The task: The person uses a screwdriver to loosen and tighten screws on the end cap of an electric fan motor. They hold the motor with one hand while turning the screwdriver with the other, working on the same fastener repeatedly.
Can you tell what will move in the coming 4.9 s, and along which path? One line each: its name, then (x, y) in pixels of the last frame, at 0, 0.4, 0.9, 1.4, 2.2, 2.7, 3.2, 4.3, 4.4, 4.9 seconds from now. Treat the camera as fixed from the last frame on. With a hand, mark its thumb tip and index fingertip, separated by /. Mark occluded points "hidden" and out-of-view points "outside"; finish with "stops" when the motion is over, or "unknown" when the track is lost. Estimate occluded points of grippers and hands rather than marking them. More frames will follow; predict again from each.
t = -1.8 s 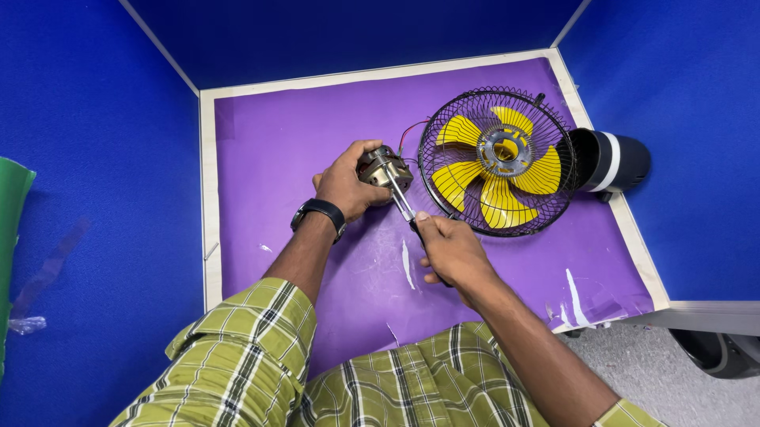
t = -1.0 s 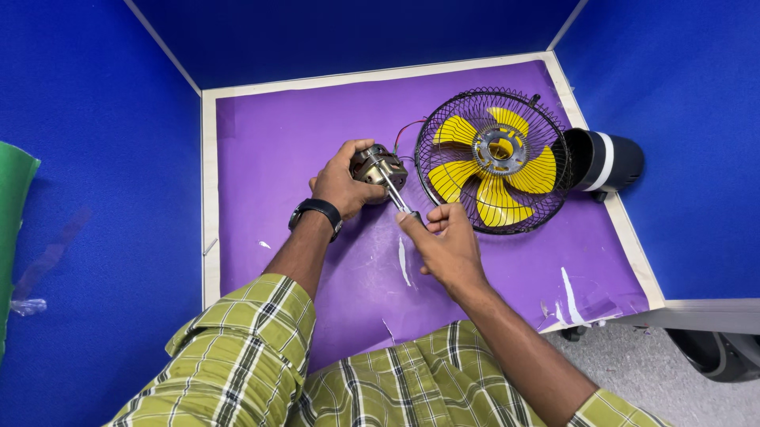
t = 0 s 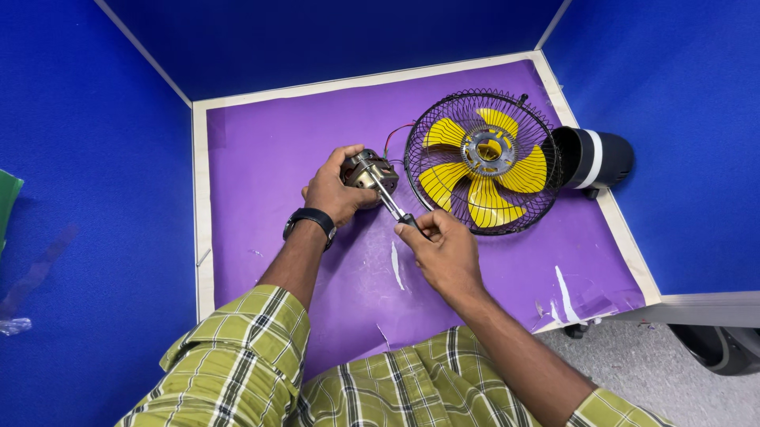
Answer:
black-handled screwdriver: (405, 219) (401, 220) (397, 223) (403, 220) (390, 220) (412, 219) (406, 221) (402, 211) (401, 213) (387, 216)
left hand: (379, 202)/(360, 151) (378, 203)/(359, 152) (378, 202)/(359, 151) (378, 202)/(360, 150) (380, 204)/(359, 153) (380, 194)/(362, 148) (372, 193)/(339, 157) (374, 192)/(352, 151) (373, 193)/(350, 150) (365, 186)/(341, 150)
right hand: (400, 229)/(412, 237) (402, 224)/(423, 226) (406, 223)/(403, 236) (400, 229)/(413, 229) (393, 221)/(394, 233) (406, 225)/(415, 224) (403, 233)/(414, 227) (401, 220)/(410, 230) (399, 214)/(412, 238) (396, 209)/(383, 226)

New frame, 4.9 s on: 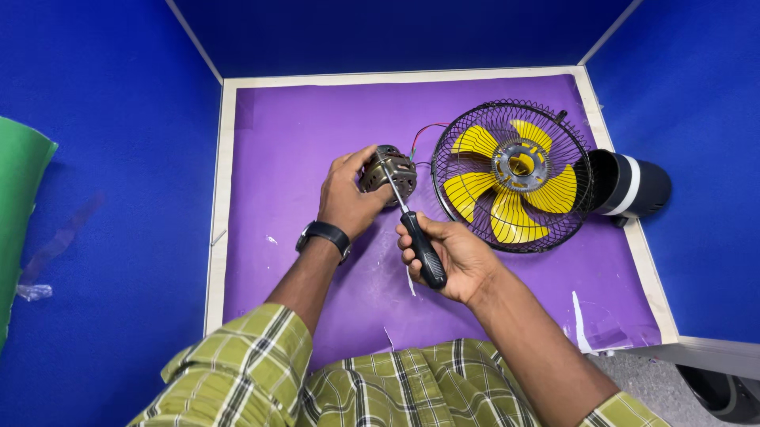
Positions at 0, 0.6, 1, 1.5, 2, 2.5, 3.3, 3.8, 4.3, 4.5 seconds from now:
black-handled screwdriver: (410, 221) (414, 219) (431, 216) (429, 217) (421, 227) (430, 224) (419, 236) (423, 235) (410, 234) (410, 239)
left hand: (391, 187)/(372, 149) (408, 191)/(405, 200) (417, 126)/(375, 108) (421, 164)/(410, 155) (426, 163)/(412, 156) (431, 162)/(417, 161) (419, 161)/(411, 162) (425, 160)/(417, 161) (413, 160)/(408, 163) (411, 159)/(407, 163)
right hand: (420, 214)/(405, 229) (408, 249)/(441, 235) (432, 235)/(446, 223) (423, 225)/(441, 235) (429, 214)/(417, 241) (425, 234)/(438, 234) (431, 220)/(412, 245) (415, 257)/(435, 233) (405, 234)/(397, 255) (422, 233)/(408, 256)

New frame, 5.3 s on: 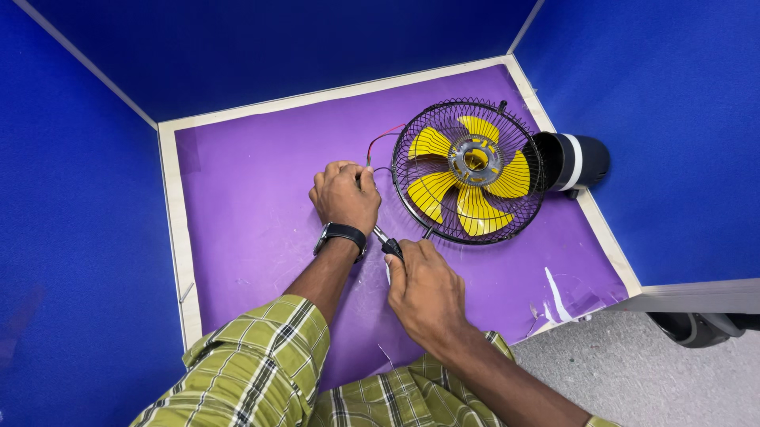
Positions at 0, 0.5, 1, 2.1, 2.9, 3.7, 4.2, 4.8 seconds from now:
left hand: (369, 172)/(365, 177) (369, 170)/(365, 176) (369, 166)/(363, 170) (367, 166)/(361, 168) (363, 164)/(361, 171) (358, 163)/(353, 167) (362, 163)/(355, 159) (345, 196)/(333, 174)
right hand: (390, 259)/(399, 250) (395, 246)/(385, 263) (387, 252)/(399, 255) (377, 228)/(373, 250) (385, 255)/(385, 251) (380, 258)/(399, 260) (384, 248)/(396, 262) (393, 253)/(406, 267)

